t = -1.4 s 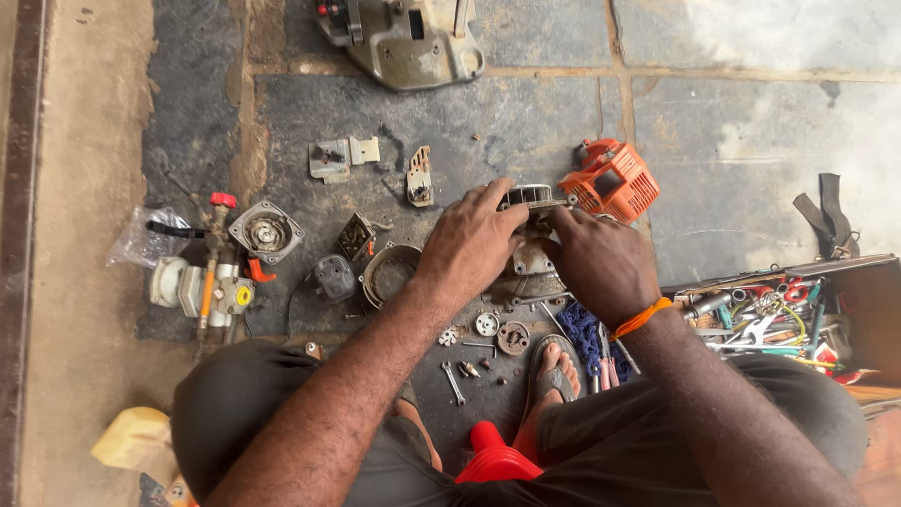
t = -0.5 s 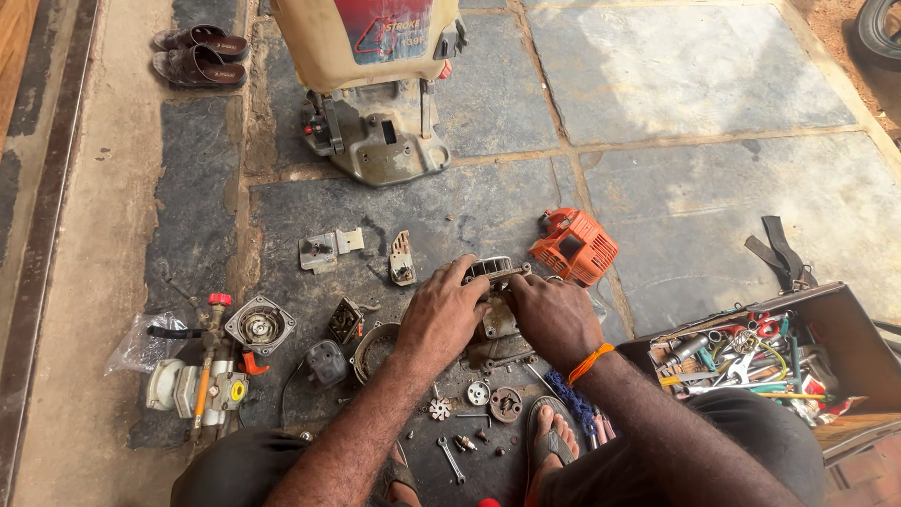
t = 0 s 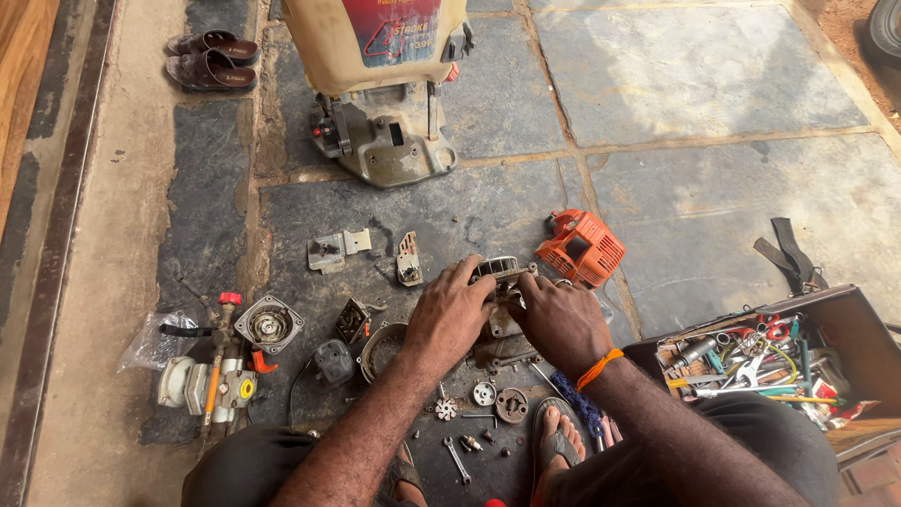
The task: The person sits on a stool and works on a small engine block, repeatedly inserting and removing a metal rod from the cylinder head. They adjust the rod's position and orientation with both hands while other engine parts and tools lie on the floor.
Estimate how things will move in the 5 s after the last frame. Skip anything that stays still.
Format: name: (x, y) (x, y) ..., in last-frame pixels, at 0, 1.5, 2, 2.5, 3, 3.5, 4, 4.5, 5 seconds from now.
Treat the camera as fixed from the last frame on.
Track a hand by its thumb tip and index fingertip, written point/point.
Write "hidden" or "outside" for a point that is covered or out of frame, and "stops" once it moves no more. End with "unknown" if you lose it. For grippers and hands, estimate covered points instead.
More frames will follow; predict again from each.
right hand: (513, 307)/(533, 295) (532, 305)/(516, 280) (523, 302)/(521, 280) (521, 301)/(520, 282) (522, 297)/(534, 290) (522, 306)/(525, 282) (530, 300)/(521, 281) (534, 301)/(518, 281) (516, 298)/(528, 290)

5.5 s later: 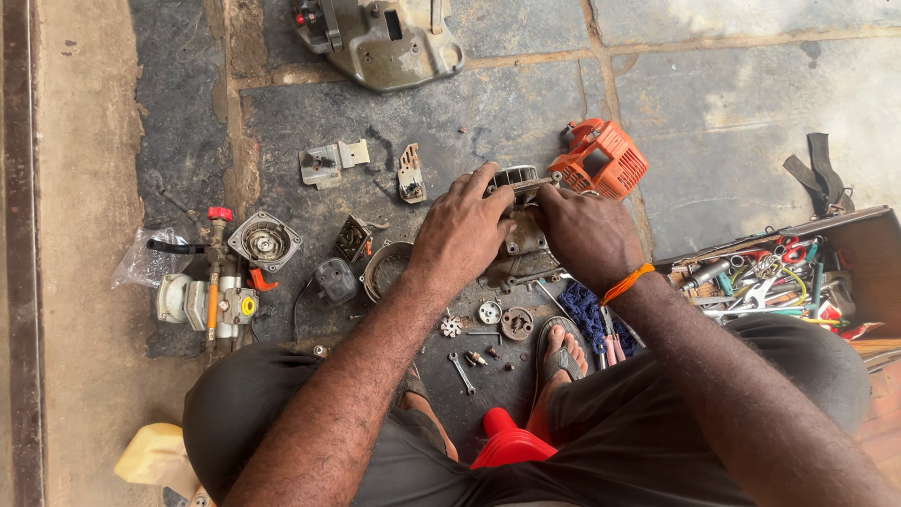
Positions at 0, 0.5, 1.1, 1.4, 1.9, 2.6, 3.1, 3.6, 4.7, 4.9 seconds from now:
small metal bolt: hidden hidden hidden hidden (585, 165) (564, 219) (499, 359) (447, 319) (436, 318) (436, 318)
left hand: (510, 228)/(504, 197) (508, 227)/(508, 192) (513, 223)/(510, 192) (514, 222)/(510, 195) (509, 219)/(511, 194) (522, 236)/(514, 192) (463, 169)/(436, 119) (484, 195)/(456, 145) (484, 190)/(452, 167) (499, 202)/(467, 171)
right hand: (531, 213)/(550, 207) (532, 214)/(551, 209) (541, 212)/(547, 203) (542, 224)/(553, 201) (613, 164)/(613, 158) (583, 209)/(569, 203) (512, 359)/(494, 354) (446, 336)/(451, 318) (512, 220)/(520, 205) (517, 221)/(517, 201)

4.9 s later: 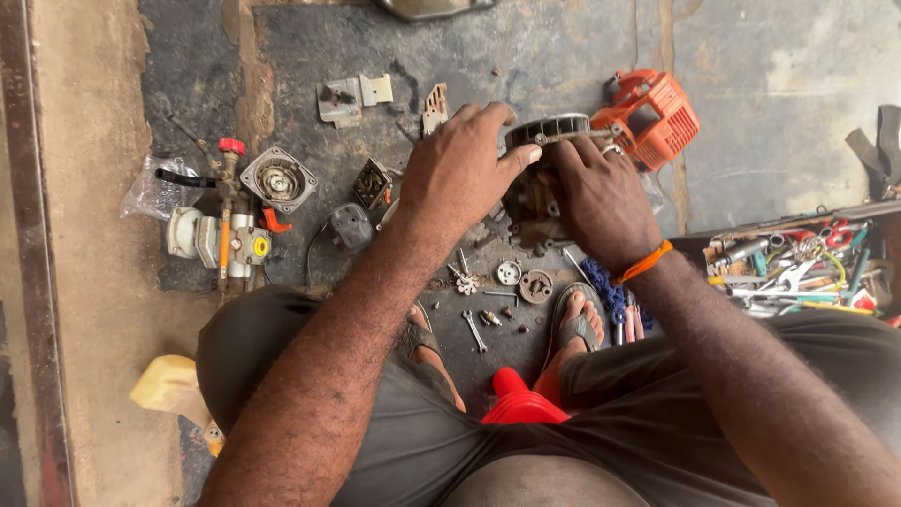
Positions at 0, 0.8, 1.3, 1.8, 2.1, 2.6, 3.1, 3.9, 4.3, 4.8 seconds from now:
small metal engine block with flywheel: (549, 187) (563, 185) (572, 183) (570, 186) (565, 187) (559, 185) (559, 185) (572, 187) stops
thin L-shaped metal rod (hex key): (500, 294) (500, 294) hidden hidden hidden (570, 181) (575, 202) (574, 167) stops
left hand: (534, 156)/(502, 119) (544, 186)/(525, 120) (545, 127)/(499, 57) (539, 132)/(499, 66) (550, 156)/(521, 96) (564, 191)/(544, 197) (595, 213)/(586, 221) (541, 167)/(550, 109) (545, 167)/(539, 123) (539, 168)/(531, 131)
right hand: (551, 179)/(553, 157) (620, 201)/(625, 204) (496, 294)/(496, 278) (495, 300)/(491, 290) (571, 298)/(536, 292) (587, 193)/(578, 175) (583, 184)/(570, 179) (578, 172)/(590, 175) (576, 180)/(591, 183) (565, 180)/(584, 179)

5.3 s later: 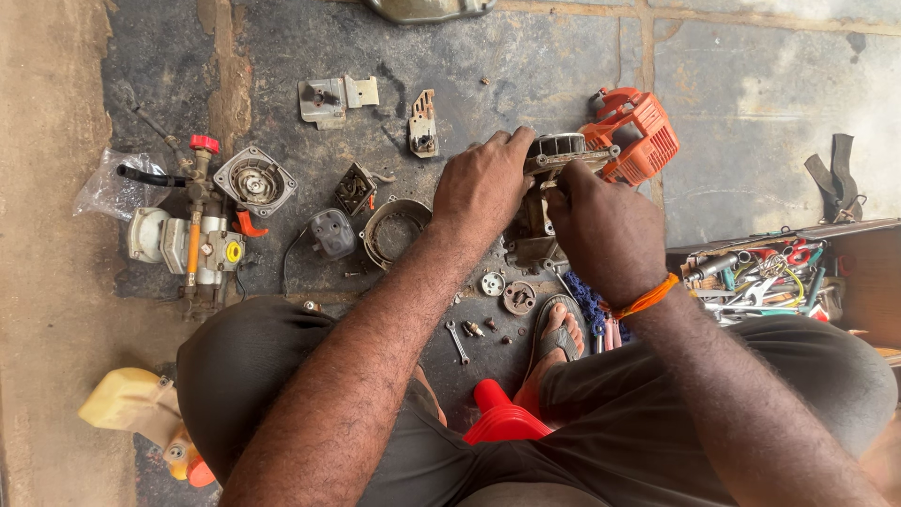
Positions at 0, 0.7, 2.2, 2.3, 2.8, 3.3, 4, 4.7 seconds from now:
thin L-shaped metal rod (hex key): (549, 186) (560, 183) (571, 205) (571, 208) (554, 179) (549, 179) (562, 185) (560, 231)
left hand: (529, 182)/(520, 144) (525, 180)/(520, 143) (510, 173)/(537, 119) (507, 175)/(538, 116) stops
right hand: (552, 193)/(567, 191) (562, 196)/(578, 196) (565, 230)/(565, 188) (571, 235)/(565, 181) (588, 189)/(563, 174) (576, 195)/(559, 180) (567, 187)/(585, 193) (557, 185)/(576, 192)

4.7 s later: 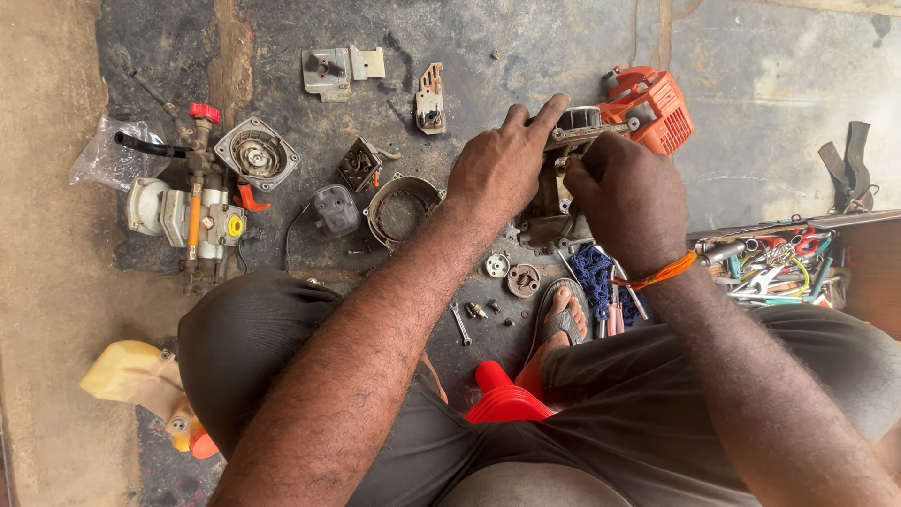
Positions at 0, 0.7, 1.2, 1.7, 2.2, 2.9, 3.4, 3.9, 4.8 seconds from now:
thin L-shaped metal rod (hex key): (569, 211) (557, 226) (566, 211) (575, 195) (592, 169) (578, 168) (576, 164) (562, 170) (580, 145)
left hand: (516, 157)/(556, 93) (530, 161)/(541, 92) (528, 161)/(537, 94) (533, 161)/(539, 95) (540, 162)/(541, 97) (534, 160)/(536, 97) (532, 154)/(537, 96) (526, 156)/(533, 96) (518, 160)/(547, 99)
right hand: (568, 164)/(587, 172) (556, 167)/(576, 169) (552, 166)/(572, 163) (594, 155)/(599, 156) (608, 180)/(596, 185) (576, 170)/(588, 186) (576, 173)/(590, 187) (565, 177)/(574, 175) (612, 162)/(594, 150)

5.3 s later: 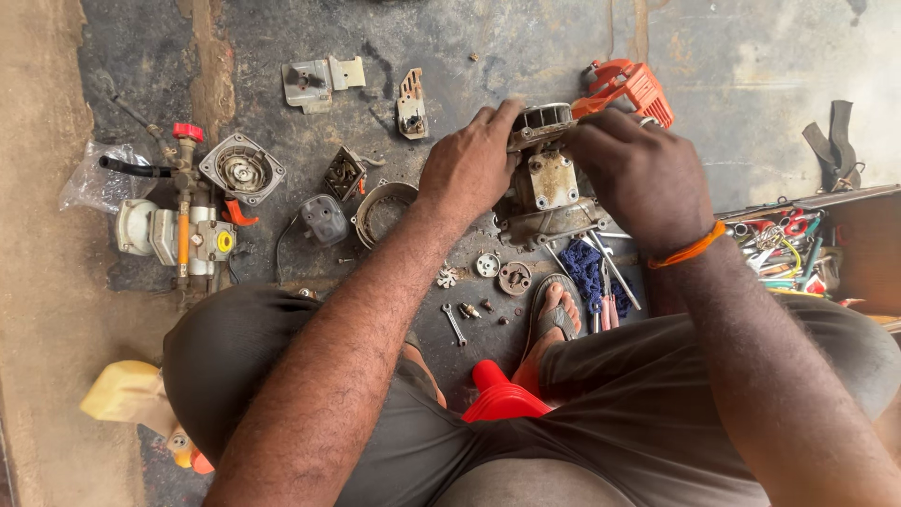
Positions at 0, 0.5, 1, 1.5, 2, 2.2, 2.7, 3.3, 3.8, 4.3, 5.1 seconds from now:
thin L-shaped metal rod (hex key): (559, 144) (574, 200) (552, 163) (539, 162) (547, 188) (568, 198) (574, 137) (558, 148) (576, 203) (549, 159) (551, 186)
left hand: (510, 159)/(510, 102) (510, 154)/(502, 109) (512, 152)/(507, 111) (508, 156)/(501, 111) (510, 157)/(526, 93) (507, 158)/(524, 92) (496, 164)/(519, 100) (508, 159)/(524, 96) stops
right hand: (567, 153)/(569, 145) (559, 165)/(576, 165) (550, 165)/(571, 170) (540, 168)/(563, 167) (539, 220)/(554, 179) (555, 205)/(554, 174) (581, 152)/(616, 120) (568, 156)/(575, 144) (557, 168)/(574, 168) (546, 168)/(567, 162) (535, 208)/(559, 178)

